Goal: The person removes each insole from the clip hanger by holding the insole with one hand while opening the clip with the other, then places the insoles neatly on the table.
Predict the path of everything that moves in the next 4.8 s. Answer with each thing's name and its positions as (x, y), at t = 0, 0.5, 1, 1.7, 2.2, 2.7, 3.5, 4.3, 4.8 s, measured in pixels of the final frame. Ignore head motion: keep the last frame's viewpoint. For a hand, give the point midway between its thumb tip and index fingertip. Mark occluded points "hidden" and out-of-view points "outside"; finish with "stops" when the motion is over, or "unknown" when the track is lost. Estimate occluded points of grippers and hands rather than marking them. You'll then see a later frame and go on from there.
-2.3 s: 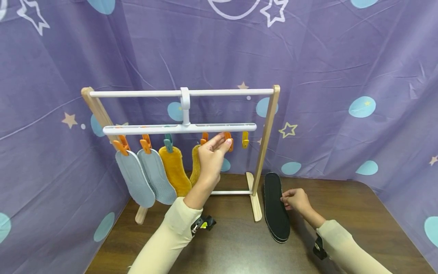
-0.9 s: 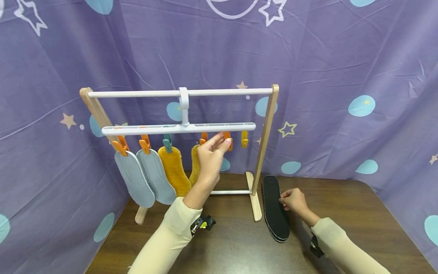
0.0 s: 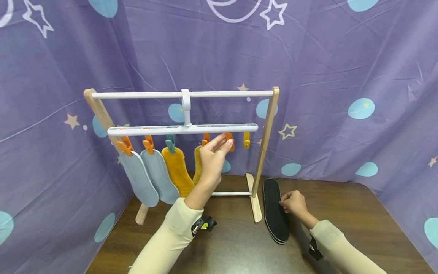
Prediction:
left hand: (224, 137) (225, 137) (226, 137) (226, 138) (227, 138) (227, 137) (207, 137) stops
right hand: (276, 203) (276, 204) (276, 204) (276, 204) (276, 204) (276, 204) (277, 202) (251, 178) (230, 170)

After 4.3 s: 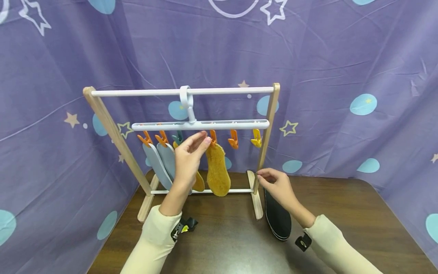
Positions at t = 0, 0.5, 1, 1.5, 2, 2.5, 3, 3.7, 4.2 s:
yellow fleece insole: (218, 170) (218, 170) (218, 170) (219, 170) (218, 174) (217, 176) (216, 179) (218, 177) (218, 176)
right hand: (252, 176) (231, 168) (224, 162) (221, 164) stops

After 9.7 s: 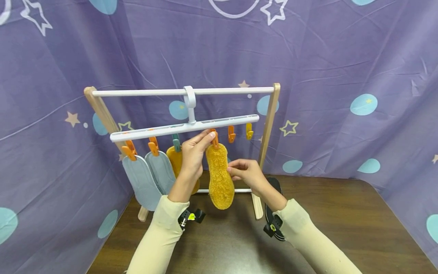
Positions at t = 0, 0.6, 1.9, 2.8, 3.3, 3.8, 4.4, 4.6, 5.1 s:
yellow fleece insole: (220, 177) (221, 177) (221, 178) (222, 179) (223, 180) (224, 181) (229, 182) (231, 183) (241, 187)
right hand: (222, 168) (224, 169) (223, 169) (224, 171) (225, 172) (226, 173) (230, 175) (233, 176) (244, 180)

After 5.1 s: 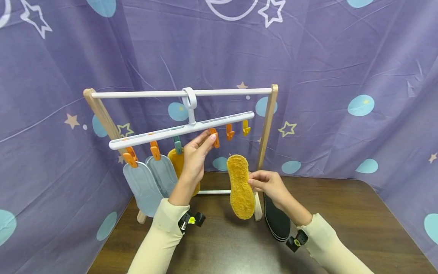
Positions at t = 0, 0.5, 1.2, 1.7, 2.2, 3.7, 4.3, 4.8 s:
yellow fleece insole: (240, 187) (256, 190) (278, 192) (279, 197) (278, 198) (278, 199) (277, 201) (276, 204)
right hand: (243, 181) (259, 184) (281, 186) (280, 190) (278, 190) (276, 188) (275, 190) (274, 192)

